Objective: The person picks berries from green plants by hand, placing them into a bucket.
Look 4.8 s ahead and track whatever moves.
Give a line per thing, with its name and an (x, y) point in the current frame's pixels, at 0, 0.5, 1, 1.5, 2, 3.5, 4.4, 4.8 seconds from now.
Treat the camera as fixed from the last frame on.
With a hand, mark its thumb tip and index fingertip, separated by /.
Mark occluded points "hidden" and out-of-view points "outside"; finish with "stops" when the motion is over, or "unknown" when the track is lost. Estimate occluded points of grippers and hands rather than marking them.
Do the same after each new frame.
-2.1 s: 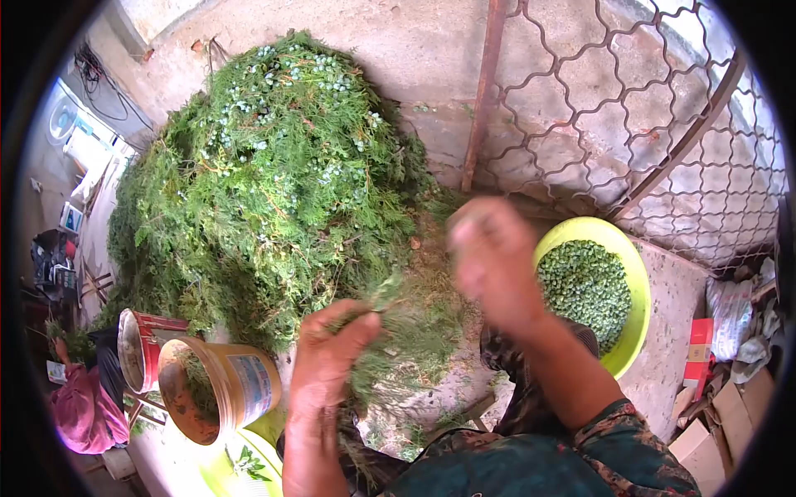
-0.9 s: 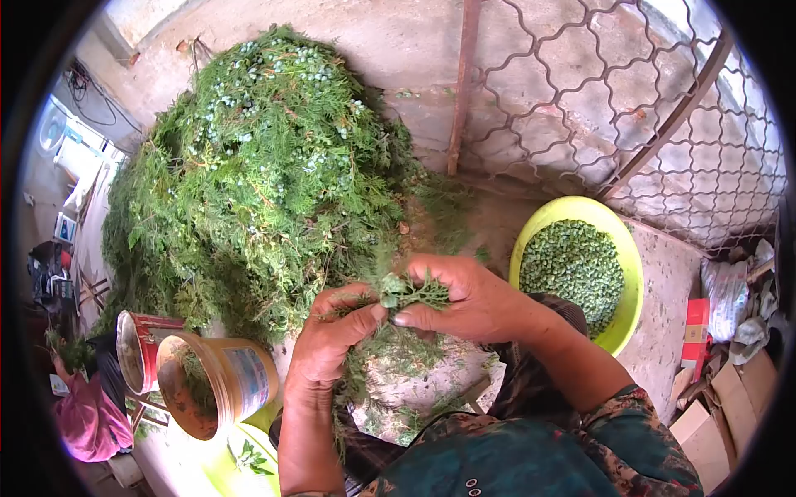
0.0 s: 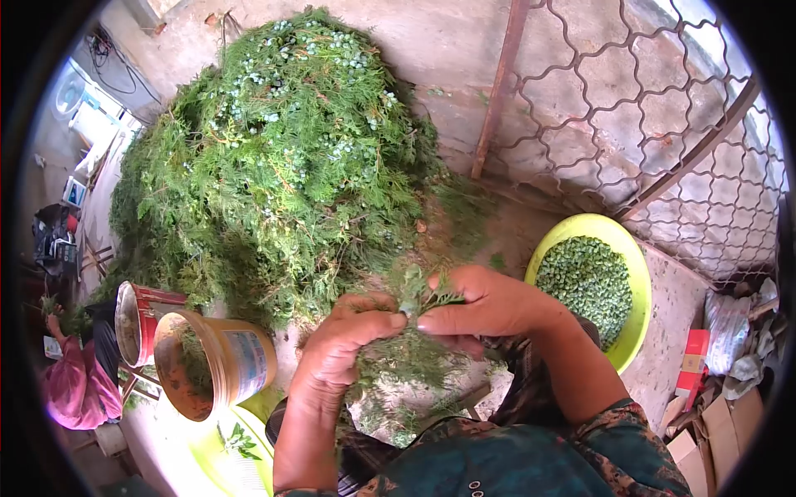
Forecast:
long leafy cypress branch: (404, 338) (389, 342) (396, 339) (388, 335) (399, 332) (337, 346) (379, 159) (454, 190)
left hand: (397, 320)/(391, 301) (367, 325)/(364, 306) (392, 330)/(391, 320) (378, 309)/(369, 290) (396, 302)/(399, 300) (260, 245)/(266, 254) (304, 259)/(312, 248) (351, 293)/(358, 295)
right hand: (424, 326)/(436, 332) (463, 271)/(451, 276) (410, 302)/(407, 292) (452, 245)/(446, 250) (414, 291)/(419, 280) (578, 268)/(580, 229) (418, 184)/(384, 196) (506, 123)/(492, 151)

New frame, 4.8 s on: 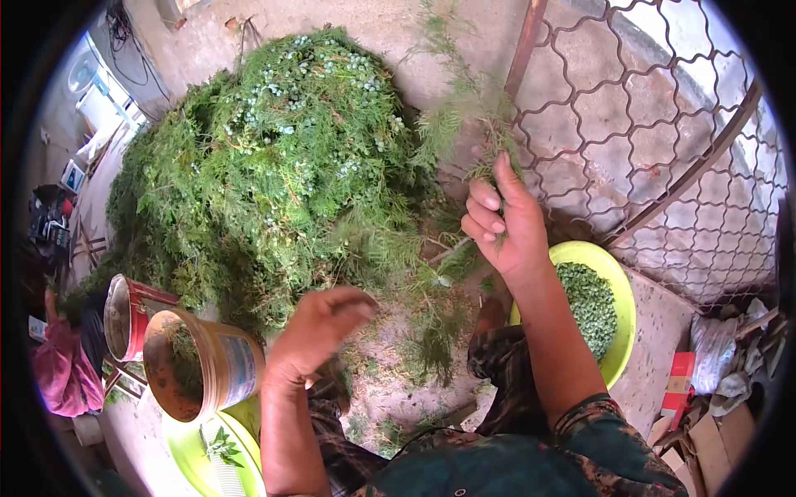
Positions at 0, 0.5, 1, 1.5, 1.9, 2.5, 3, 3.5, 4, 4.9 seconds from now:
long leafy cypress branch: (460, 211) (433, 198) (440, 231) (429, 249) (358, 242) (376, 221) (351, 216) (360, 225) (303, 328) (327, 326)
left hand: (360, 299)/(365, 302) (412, 317)/(406, 244) (421, 309)/(421, 293) (408, 295)/(403, 279) (365, 266)/(361, 261) (371, 281)/(368, 265) (359, 272)/(361, 265) (361, 272)/(362, 265) (248, 266)/(259, 239) (247, 257)/(261, 236)
right hand: (508, 155)/(495, 179) (462, 170)/(430, 173) (458, 173)/(428, 186) (451, 178)/(415, 185) (457, 190)/(424, 197) (382, 272)/(387, 257) (473, 194)/(467, 192) (371, 284)/(371, 265) (443, 205)/(432, 231) (367, 303)/(358, 312)

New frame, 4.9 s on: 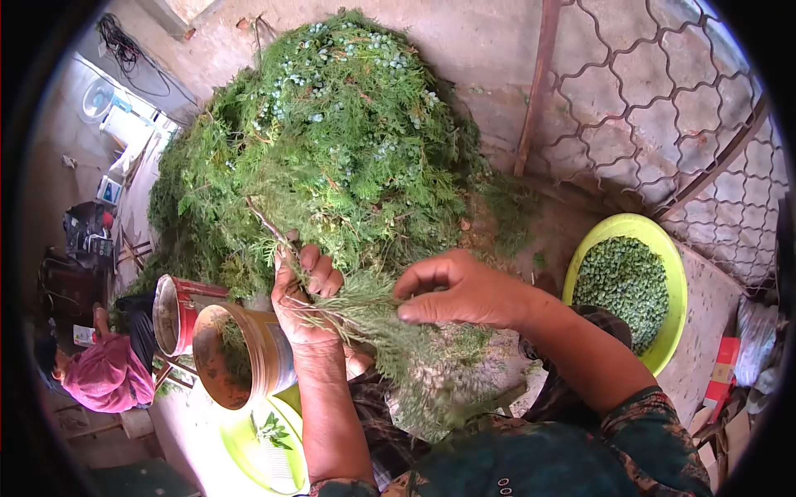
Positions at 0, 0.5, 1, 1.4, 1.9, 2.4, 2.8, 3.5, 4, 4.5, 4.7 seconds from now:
long leafy cypress branch: (367, 317) (386, 245) (422, 283) (408, 324) (429, 314) (419, 329) (433, 323) (430, 329) (427, 289) (423, 293) (395, 288)
left hand: (280, 253)/(293, 230) (366, 290)/(338, 239) (419, 278)/(426, 275) (387, 266)/(388, 279) (400, 274)/(395, 285) (404, 276)/(405, 281) (417, 277)/(417, 286) (412, 273)/(410, 281) (400, 261)/(396, 259) (426, 264)/(417, 259) (358, 240)/(358, 248)
right hand: (403, 296)/(396, 303) (442, 223)/(459, 246) (431, 240)/(430, 263) (424, 268)/(434, 250) (434, 233)/(436, 218) (415, 278)/(405, 250) (422, 244)/(427, 248) (407, 272)/(432, 268) (456, 208)/(446, 235) (433, 234)/(433, 249) (440, 229)/(434, 251)

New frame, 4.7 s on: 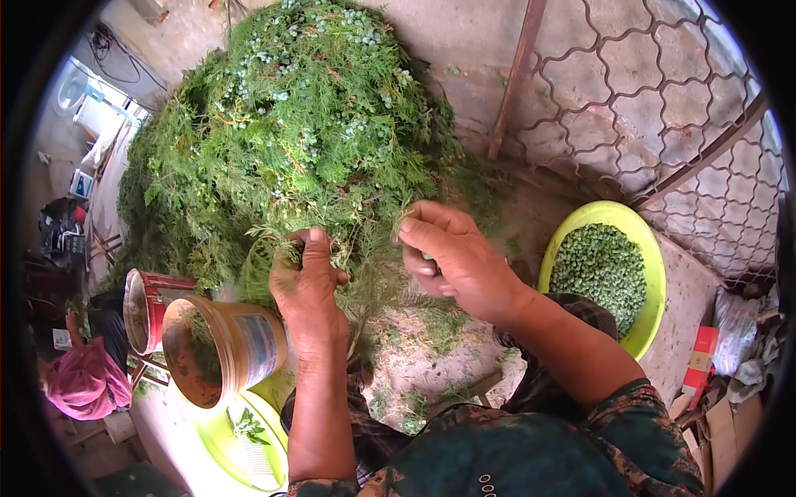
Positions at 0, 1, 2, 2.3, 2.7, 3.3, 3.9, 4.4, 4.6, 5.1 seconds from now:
long leafy cypress branch: (361, 280) (337, 291) (392, 268) (398, 256) (410, 266) (396, 296) (394, 276) (378, 278) (378, 276) (385, 280)
left hand: (319, 227)/(320, 236) (248, 238)/(253, 254) (372, 266)/(368, 254) (381, 266)/(376, 250) (393, 277)/(390, 255) (374, 278)/(363, 257) (354, 274)/(346, 258) (375, 263)/(354, 255) (369, 270)/(349, 257) (357, 278)/(362, 242)
right hand: (410, 214)/(404, 238) (448, 223)/(436, 206) (416, 226)/(418, 186) (422, 218)/(416, 219) (420, 228)/(422, 238) (408, 280)/(399, 247) (463, 204)/(445, 233) (392, 287)/(395, 270) (390, 287)/(396, 282) (405, 282)/(409, 294)

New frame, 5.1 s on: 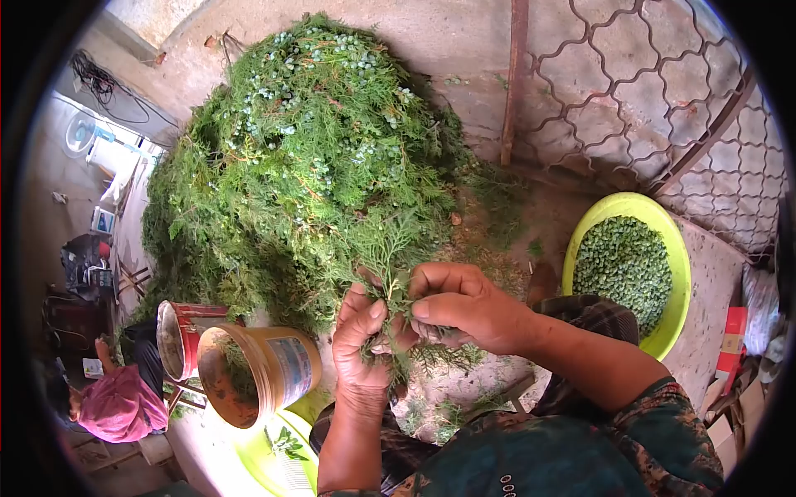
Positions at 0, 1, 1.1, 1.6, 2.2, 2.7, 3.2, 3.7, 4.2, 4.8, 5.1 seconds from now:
long leafy cypress branch: (398, 304) (407, 321) (407, 319) (381, 317) (399, 328) (434, 286) (411, 304) (299, 356) outside hidden hidden
left hand: (372, 304)/(376, 269) (381, 294)/(375, 275) (373, 292)/(369, 271) (279, 289)/(282, 296) (267, 294)/(270, 302) (240, 290)/(279, 260) (414, 322)/(415, 292) (226, 344)/(233, 333) outside (234, 394)/(230, 383) (287, 183)/(279, 173)
right hand: (414, 307)/(419, 316) (409, 292)/(407, 277) (411, 291)/(409, 280) (650, 160)/(629, 160) (551, 295)/(548, 246) (385, 266)/(372, 248) (399, 206)/(389, 208) (380, 258)/(378, 224) (361, 305)/(355, 281) (437, 261)/(427, 236) (436, 274)/(427, 250)

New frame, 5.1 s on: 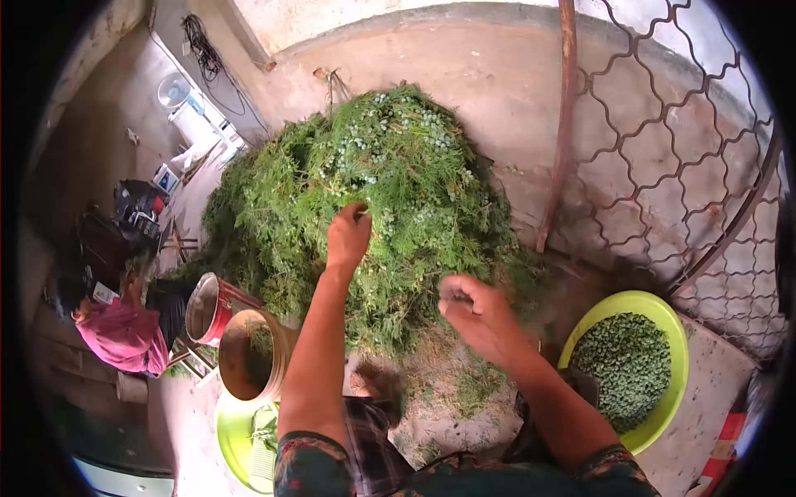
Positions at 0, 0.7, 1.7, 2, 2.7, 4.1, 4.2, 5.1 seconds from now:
small cypress sprig with berries: hidden hidden (360, 123) (350, 124) (337, 127) (381, 299) (381, 300) (369, 306)
left hand: (363, 220)/(358, 210) (380, 122)/(353, 107) (380, 146)/(361, 134) (359, 142)/(358, 145) (322, 126)/(326, 133) (373, 274)/(387, 268) (372, 276)/(385, 268) (357, 289)/(366, 265)
right hand: (445, 304)/(444, 289) (432, 281)/(432, 268) (427, 284)/(429, 272) (427, 285)/(428, 274) (431, 282)/(435, 268) (406, 312)/(408, 311) (402, 315)/(407, 305) (409, 298)/(408, 307)

